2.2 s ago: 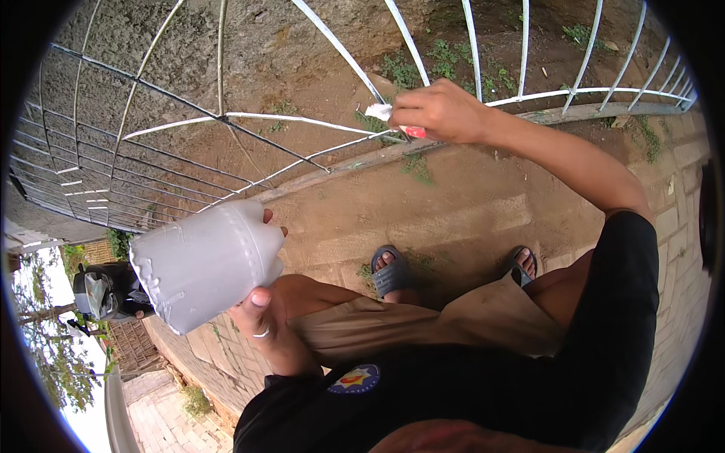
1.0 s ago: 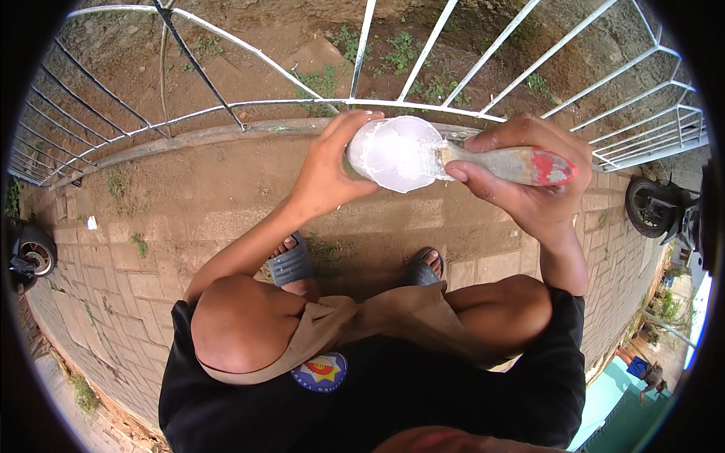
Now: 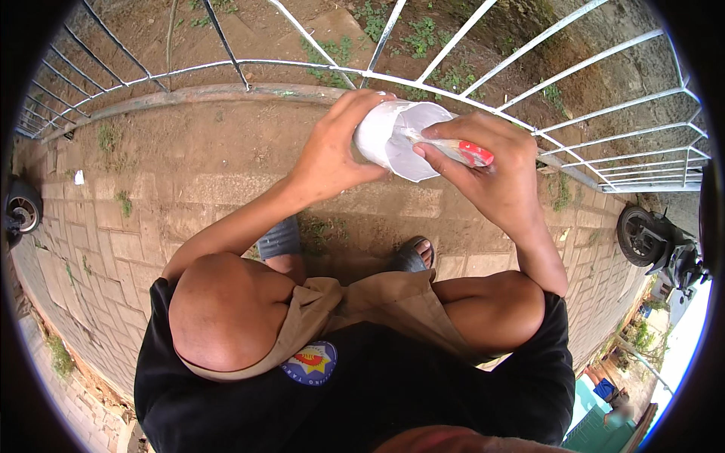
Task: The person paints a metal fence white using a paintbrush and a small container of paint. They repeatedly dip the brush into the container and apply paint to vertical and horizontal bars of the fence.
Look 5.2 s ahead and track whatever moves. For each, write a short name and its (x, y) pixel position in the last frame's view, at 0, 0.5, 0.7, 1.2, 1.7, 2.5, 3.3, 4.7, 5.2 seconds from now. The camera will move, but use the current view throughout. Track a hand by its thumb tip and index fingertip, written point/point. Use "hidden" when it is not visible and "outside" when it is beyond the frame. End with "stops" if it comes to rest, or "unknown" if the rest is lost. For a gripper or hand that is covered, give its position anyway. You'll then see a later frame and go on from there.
translucent cut-bottle paint container: (404, 139) (402, 137) (395, 124) (383, 107) (380, 106) (371, 102) (341, 110) (344, 116) (341, 118)
paintbrush with red-tipped handle: (447, 146) (450, 146) (482, 140) (488, 139) (485, 119) (476, 113) (445, 81) (416, 103) (428, 90)
left hand: (384, 164)/(392, 97) (383, 163)/(384, 95) (380, 157)/(371, 91) (380, 147)/(352, 84) (378, 148)/(351, 81) (371, 143)/(343, 83) (350, 152)/(320, 100) (351, 158)/(325, 104) (350, 159)/(324, 106)
right hand: (426, 149)/(435, 135) (429, 146)/(437, 133) (459, 140)/(470, 126) (470, 137)/(484, 125) (488, 126)/(497, 114) (484, 116)/(493, 105) (452, 88)/(460, 85) (413, 110)/(416, 100) (423, 100)/(431, 93)

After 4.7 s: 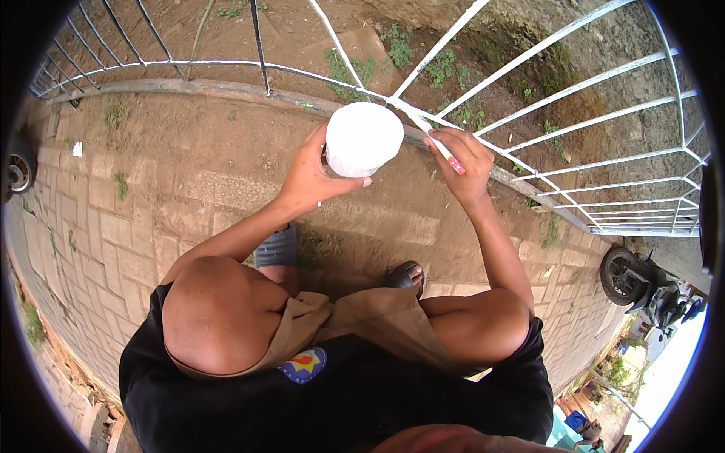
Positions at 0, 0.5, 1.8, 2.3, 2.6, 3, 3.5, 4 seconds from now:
paintbrush with red-tipped handle: (434, 138) (448, 127) (447, 110) (496, 101) (510, 96) (520, 89) (473, 68) (433, 112)
right hand: (430, 144)/(435, 136) (442, 137)/(450, 131) (453, 126)/(455, 114) (490, 115)/(503, 114) (503, 110)/(515, 108) (516, 97)/(531, 99) (475, 74)/(480, 67) (455, 130)/(447, 120)

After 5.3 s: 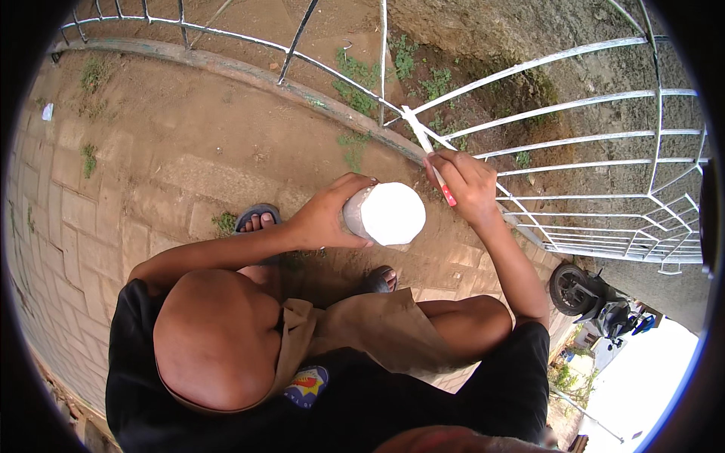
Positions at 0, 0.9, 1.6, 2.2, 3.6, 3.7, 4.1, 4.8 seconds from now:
translucent cut-bottle paint container: (385, 213) (382, 218) (376, 212) (372, 213) (371, 210) (369, 207) (330, 160) (278, 99)
paintbrush with red-tipped handle: (428, 153) (413, 160) (385, 151) (405, 152) (405, 148) (396, 155) (424, 158) (384, 155)
left hand: (368, 243)/(376, 185) (366, 247)/(376, 188) (365, 244)/(372, 185) (359, 243)/(370, 183) (360, 242)/(368, 179) (361, 243)/(368, 180) (343, 204)/(336, 155) (309, 140)/(290, 87)
right hand: (428, 162)/(434, 162) (417, 179)/(414, 175) (394, 173)/(396, 170) (404, 153)/(412, 153) (406, 156)/(413, 156) (398, 164)/(404, 162) (426, 160)/(430, 166) (382, 156)/(384, 163)

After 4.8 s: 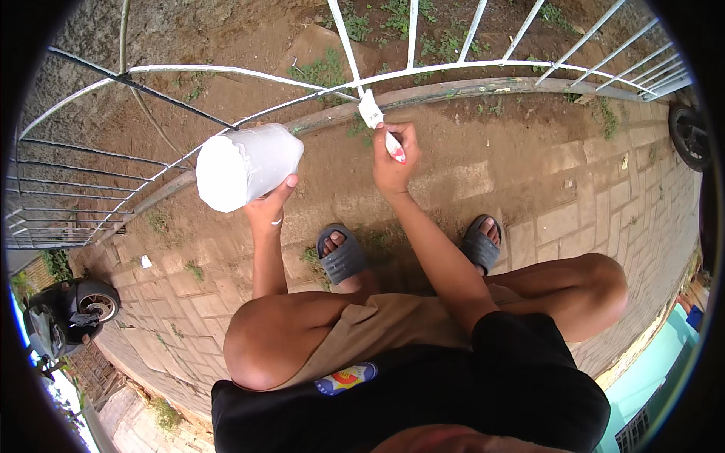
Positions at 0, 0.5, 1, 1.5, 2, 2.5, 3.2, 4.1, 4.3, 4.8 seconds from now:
translucent cut-bottle paint container: (248, 166) (252, 161) (252, 161) (247, 170) (254, 163) (258, 161) (243, 169) (233, 170) stops
paintbrush with red-tipped handle: (381, 125) (360, 142) (391, 122) (378, 123) (378, 127) (351, 143) (378, 109) (356, 128) (355, 141) (368, 123)
left hand: (292, 174)/(253, 148) (299, 172)/(254, 143) (301, 172)/(255, 141) (298, 175)/(252, 145) (301, 173)/(256, 143) (304, 174)/(258, 139) (293, 177)/(243, 140) (283, 177)/(231, 144) stops
right hand: (380, 127)/(388, 130) (364, 139)/(371, 145) (393, 121)/(397, 126) (373, 125)/(379, 129) (381, 128)/(384, 131) (363, 134)/(368, 141) (372, 110)/(383, 114) (349, 135)/(361, 137) (353, 143)/(362, 144) (365, 130)/(373, 130)

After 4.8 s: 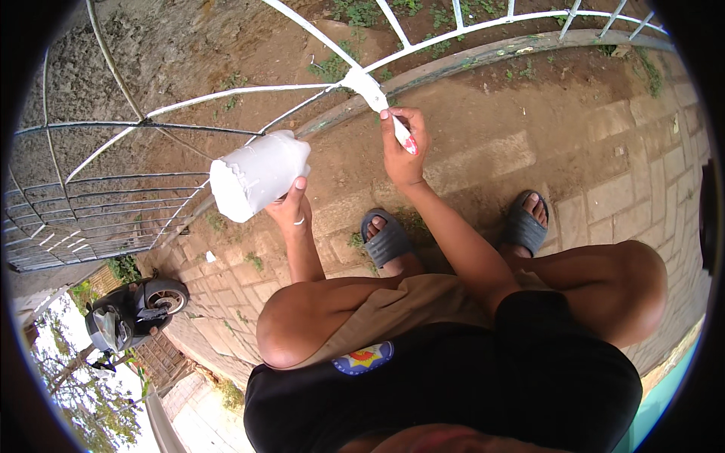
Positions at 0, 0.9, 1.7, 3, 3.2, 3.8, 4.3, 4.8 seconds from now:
translucent cut-bottle paint container: (258, 174) (257, 175) (254, 184) (250, 186) (249, 188) (254, 189) (330, 164) (398, 161)
paintbrush with red-tipped handle: (383, 109) (383, 118) (371, 111) (364, 118) (383, 118) (333, 128) (230, 62) (410, 158)
left hand: (301, 175)/(255, 151) (303, 178)/(259, 150) (297, 182)/(252, 155) (292, 185)/(246, 161) (291, 185)/(246, 160) (296, 187)/(255, 165) (367, 181)/(337, 158) (415, 193)/(381, 140)
right hand: (381, 117)/(390, 114) (379, 122)/(388, 122) (364, 116)/(375, 115) (362, 127)/(373, 124) (373, 125)/(384, 123) (328, 136)/(344, 129) (223, 73)/(219, 46) (410, 175)/(401, 148)

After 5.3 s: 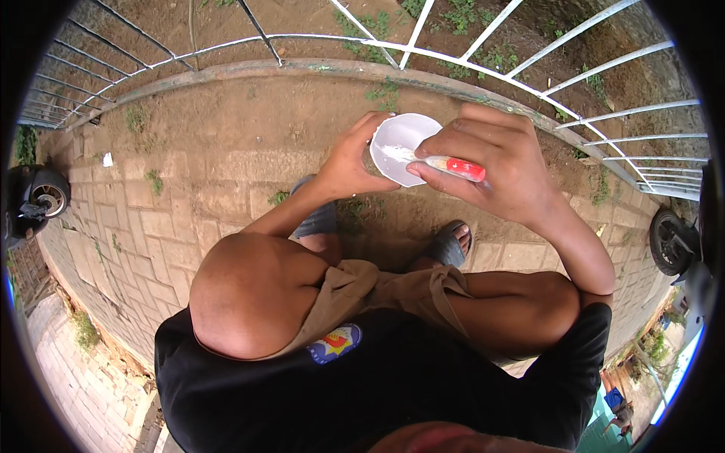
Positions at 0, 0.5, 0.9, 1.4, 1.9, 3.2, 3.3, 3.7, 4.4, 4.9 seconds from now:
translucent cut-bottle paint container: (406, 149) (407, 152) (408, 154) (409, 150) (405, 138) (315, 85) (316, 84) (319, 84) (313, 85) (314, 88)
paintbrush with red-tipped handle: (436, 162) (429, 147) (426, 144) (435, 142) (493, 111) outside outside outside outside outside
left hand: (400, 182)/(399, 122) (401, 184)/(397, 121) (402, 184)/(400, 121) (403, 182)/(397, 119) (397, 176)/(384, 110) (333, 117)/(299, 72) stops
right hand: (426, 171)/(431, 151) (420, 153)/(427, 140) (412, 154)/(417, 139) (428, 148)/(434, 132) (491, 94)/(498, 94) outside outside outside outside outside

